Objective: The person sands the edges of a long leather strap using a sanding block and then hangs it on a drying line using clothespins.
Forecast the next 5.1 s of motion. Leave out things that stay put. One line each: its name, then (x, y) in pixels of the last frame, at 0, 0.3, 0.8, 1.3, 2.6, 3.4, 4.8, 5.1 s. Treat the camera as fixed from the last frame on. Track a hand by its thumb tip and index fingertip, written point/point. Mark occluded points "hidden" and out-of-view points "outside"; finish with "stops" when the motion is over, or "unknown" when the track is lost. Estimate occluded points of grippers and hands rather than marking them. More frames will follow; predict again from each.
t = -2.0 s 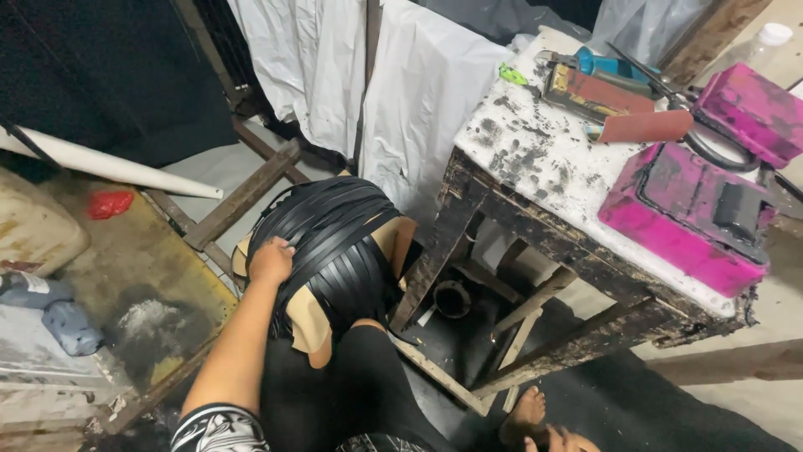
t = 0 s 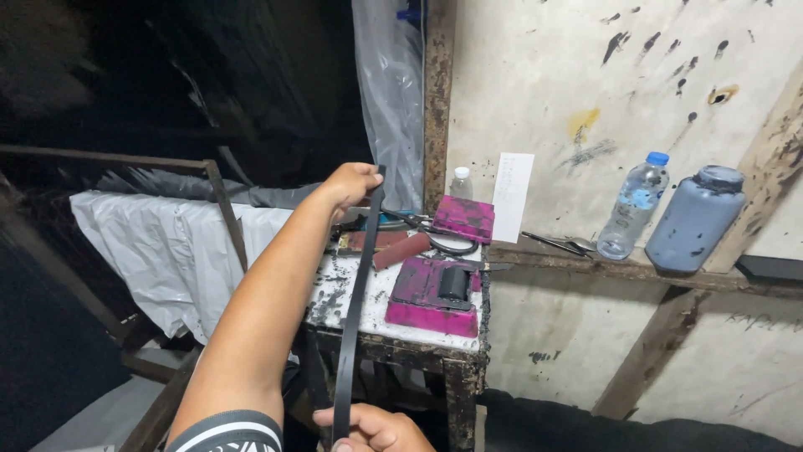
long black leather strap: (350, 333) (354, 357) (331, 384) (356, 406) (352, 403) (359, 404) (366, 418) (365, 416)
sanding block with red sandpaper: (376, 242) (376, 242) (376, 242) (355, 238) outside outside outside outside
left hand: (380, 177)/(383, 176) (375, 193)/(367, 175) outside outside/(346, 451) outside outside outside outside
right hand: (334, 443)/(317, 416) (343, 440)/(324, 410) (316, 448)/outside (357, 252)/(358, 233) outside/(422, 381) outside/(399, 425) outside outside

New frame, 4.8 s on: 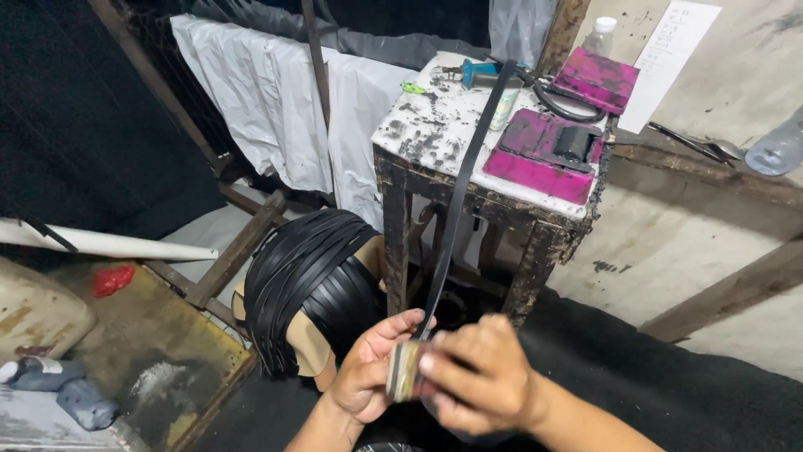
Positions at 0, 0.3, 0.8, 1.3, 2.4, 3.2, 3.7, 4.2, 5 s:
long black leather strap: (443, 261) (441, 261) (439, 260) (437, 258) (431, 254) (426, 247) (437, 222) (426, 250) (426, 251)
sanding block with red sandpaper: (412, 370) (409, 367) (421, 331) (413, 332) (423, 311) (394, 384) (448, 256) (418, 321) (399, 371)
left hand: (402, 369)/(428, 316) (397, 371)/(420, 320) (397, 370)/(417, 322) (402, 353)/(415, 311) (387, 368)/(403, 316) (389, 357)/(398, 299) (380, 371)/(400, 311) (390, 340)/(396, 316) (379, 359)/(398, 306)
right hand: (443, 380)/(435, 343) (440, 374)/(432, 338) (440, 358)/(433, 325) (443, 345)/(433, 318) (434, 345)/(428, 315) (421, 383)/(409, 349) (449, 302)/(448, 272) (433, 349)/(429, 314) (426, 377)/(413, 340)

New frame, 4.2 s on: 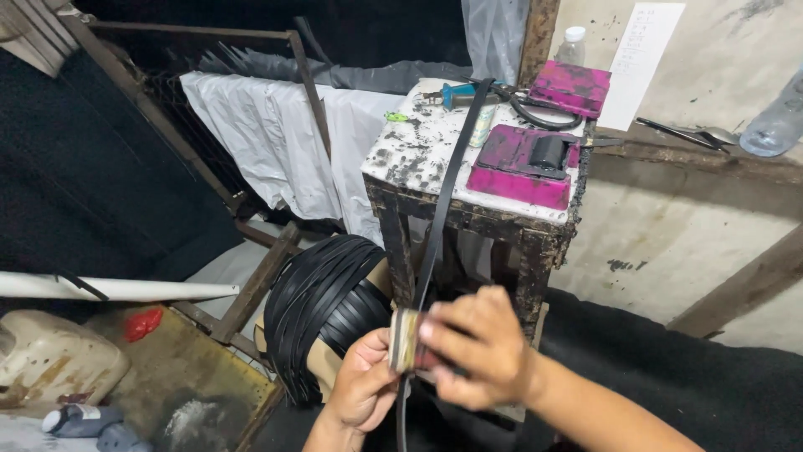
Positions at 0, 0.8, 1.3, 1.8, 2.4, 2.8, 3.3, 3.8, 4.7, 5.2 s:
long black leather strap: (427, 270) (425, 272) (436, 252) (426, 271) (426, 271) (423, 272) (420, 266) (421, 272) (418, 273) (431, 242)
sanding block with red sandpaper: (413, 343) (397, 394) (436, 288) (399, 393) (421, 321) (404, 378) (421, 309) (399, 372) (398, 369) (432, 274)
left hand: (399, 362)/(404, 338) (388, 382)/(405, 328) (394, 380)/(410, 341) (395, 371)/(411, 313) (391, 385)/(408, 326) (400, 354)/(406, 329) (392, 375)/(403, 325) (385, 376)/(404, 329) (385, 375)/(403, 327) (389, 381)/(405, 334)
right hand: (436, 368)/(427, 334) (429, 396)/(414, 361) (445, 326)/(442, 294) (431, 394)/(416, 366) (438, 349)/(429, 318) (434, 386)/(419, 356) (442, 337)/(434, 307) (432, 390)/(412, 356) (425, 371)/(414, 342) (444, 306)/(439, 276)

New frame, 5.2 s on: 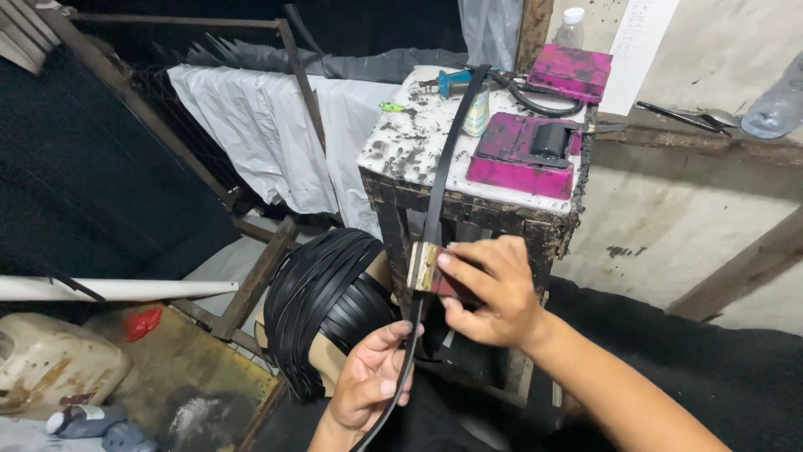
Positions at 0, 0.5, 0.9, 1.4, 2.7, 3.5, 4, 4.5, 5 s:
long black leather strap: (430, 236) (419, 269) (417, 268) (428, 240) (417, 270) (420, 270) (425, 251) (419, 267) (414, 269)
sanding block with red sandpaper: (432, 270) (402, 358) (393, 390) (432, 273) (392, 398) (405, 373) (434, 286) (394, 394) (407, 350)
left hand: (392, 378)/(406, 329) (395, 368)/(402, 312) (395, 376)/(400, 318) (396, 385)/(408, 325) (391, 377)/(401, 320) (398, 366)/(406, 310) (397, 377)/(413, 318) (394, 376)/(400, 320) (396, 363)/(403, 312)
right hand: (445, 302)/(439, 272) (431, 372)/(415, 341) (424, 393)/(407, 357) (444, 308)/(438, 278) (424, 397)/(408, 365) (431, 374)/(422, 344) (446, 326)/(439, 296) (425, 399)/(407, 369) (433, 355)/(421, 328)

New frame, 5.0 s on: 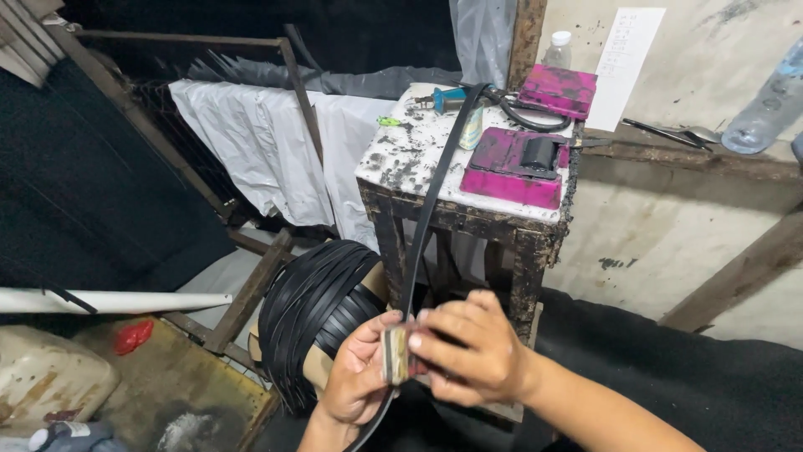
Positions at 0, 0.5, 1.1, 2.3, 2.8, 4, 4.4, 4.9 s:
long black leather strap: (410, 276) (417, 252) (409, 278) (411, 280) (419, 277) (423, 273) (426, 246) (421, 261)
sanding block with red sandpaper: (404, 354) (416, 287) (401, 339) (396, 354) (410, 334) (419, 323) (427, 278) (418, 298)
left hand: (392, 368)/(399, 318) (387, 383)/(401, 322) (382, 390)/(396, 329) (385, 384)/(398, 331) (395, 372)/(401, 318) (404, 364)/(413, 305) (393, 372)/(404, 315) (397, 349)/(403, 325)
right hand: (429, 359)/(417, 331) (429, 326)/(423, 296) (428, 351)/(413, 324) (423, 364)/(409, 335) (434, 347)/(422, 321) (441, 338)/(432, 309) (438, 312)/(431, 282) (436, 323)/(429, 289)

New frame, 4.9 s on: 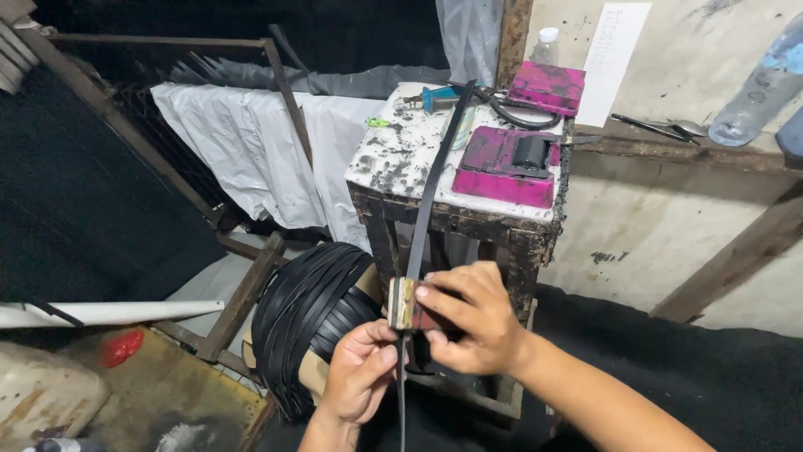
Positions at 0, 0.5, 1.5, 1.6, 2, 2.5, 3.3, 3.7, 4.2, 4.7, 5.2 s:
long black leather strap: (414, 266) (406, 276) (413, 263) (408, 284) (405, 286) (409, 294) (412, 273) (408, 293) (411, 272) (403, 287) (403, 301)
sanding block with red sandpaper: (412, 305) (396, 380) (420, 295) (405, 334) (393, 382) (403, 374) (418, 307) (410, 337) (414, 309) (411, 320) (397, 385)
left hand: (391, 357)/(397, 331) (390, 369)/(396, 318) (392, 374)/(401, 320) (391, 366)/(397, 317) (388, 376)/(393, 323) (395, 365)/(400, 321) (395, 381)/(403, 335) (394, 367)/(401, 317) (390, 377)/(401, 323) (394, 355)/(401, 330) (387, 367)/(396, 315)
right hand: (430, 330)/(422, 296) (425, 383)/(409, 353) (437, 326)/(428, 297) (427, 355)/(415, 326) (420, 381)/(404, 355) (429, 378)/(418, 350) (435, 338)/(426, 307) (435, 350)/(423, 321) (432, 340)/(421, 310) (429, 342)/(420, 311) (424, 386)/(408, 359)

